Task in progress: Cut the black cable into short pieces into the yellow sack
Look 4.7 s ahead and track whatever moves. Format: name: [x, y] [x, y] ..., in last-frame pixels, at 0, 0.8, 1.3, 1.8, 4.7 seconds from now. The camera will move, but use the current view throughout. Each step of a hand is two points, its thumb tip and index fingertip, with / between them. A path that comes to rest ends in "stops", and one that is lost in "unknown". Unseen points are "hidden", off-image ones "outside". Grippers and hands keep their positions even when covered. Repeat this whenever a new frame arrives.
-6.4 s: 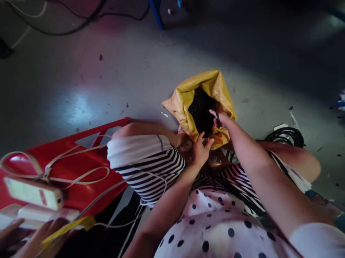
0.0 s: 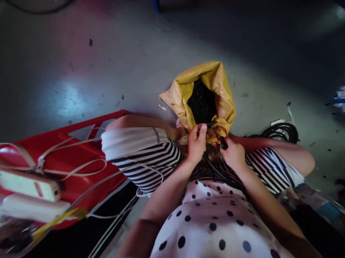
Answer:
black-handled scissors: hidden [222, 151] [221, 149] [216, 146] [202, 123]
left hand: [205, 121]/[206, 128] [213, 123]/[209, 133] [214, 127]/[210, 134] [206, 127]/[205, 134] [222, 140]/[213, 133]

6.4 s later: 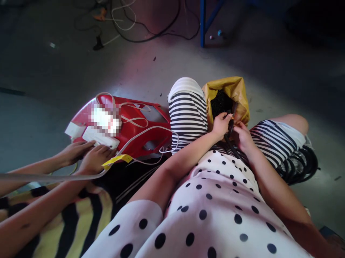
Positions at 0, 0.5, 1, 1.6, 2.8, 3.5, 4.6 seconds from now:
black-handled scissors: [234, 125] [236, 137] [233, 134] [233, 133] [232, 133] [231, 133] [225, 137]
bundle of long black cable: [232, 148] [229, 156] [228, 155] [227, 156] stops
left hand: [231, 114]/[231, 117] [224, 115]/[222, 113] [224, 114]/[219, 113] [225, 119]/[222, 116] [225, 119]/[222, 118] [225, 119]/[221, 118] [223, 122]/[220, 123]
right hand: [230, 124]/[233, 124] [228, 137]/[235, 135] [227, 133]/[231, 133] [227, 131]/[230, 132] [225, 130]/[229, 132] [224, 131]/[229, 132] [216, 131]/[225, 134]

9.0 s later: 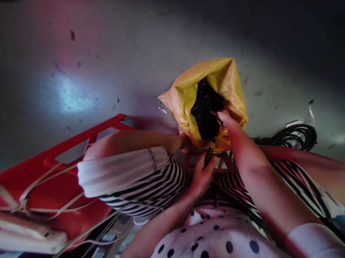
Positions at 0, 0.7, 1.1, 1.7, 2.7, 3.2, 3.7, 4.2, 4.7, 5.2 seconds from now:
black-handled scissors: hidden [222, 168] [228, 182] [228, 177] [220, 160] [227, 136] [215, 120] [213, 115] [222, 147] [222, 151]
bundle of long black cable: [229, 193] [226, 203] [226, 202] [226, 200] [221, 180] [226, 184] [216, 186] [214, 187] [219, 189] [226, 192]
left hand: [220, 154]/[212, 159] [215, 148]/[206, 152] unknown

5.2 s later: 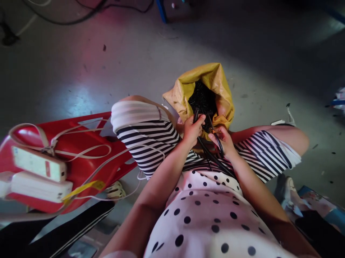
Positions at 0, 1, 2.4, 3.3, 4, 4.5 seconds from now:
black-handled scissors: [212, 130] [212, 139] hidden [209, 133] [210, 130] [210, 130]
bundle of long black cable: [215, 159] [213, 157] [213, 153] [212, 148] stops
left hand: [208, 112]/[202, 119] [203, 120]/[200, 123] [206, 115]/[203, 120] [201, 116]/[200, 121] [199, 114]/[195, 117] [201, 116]/[197, 119]

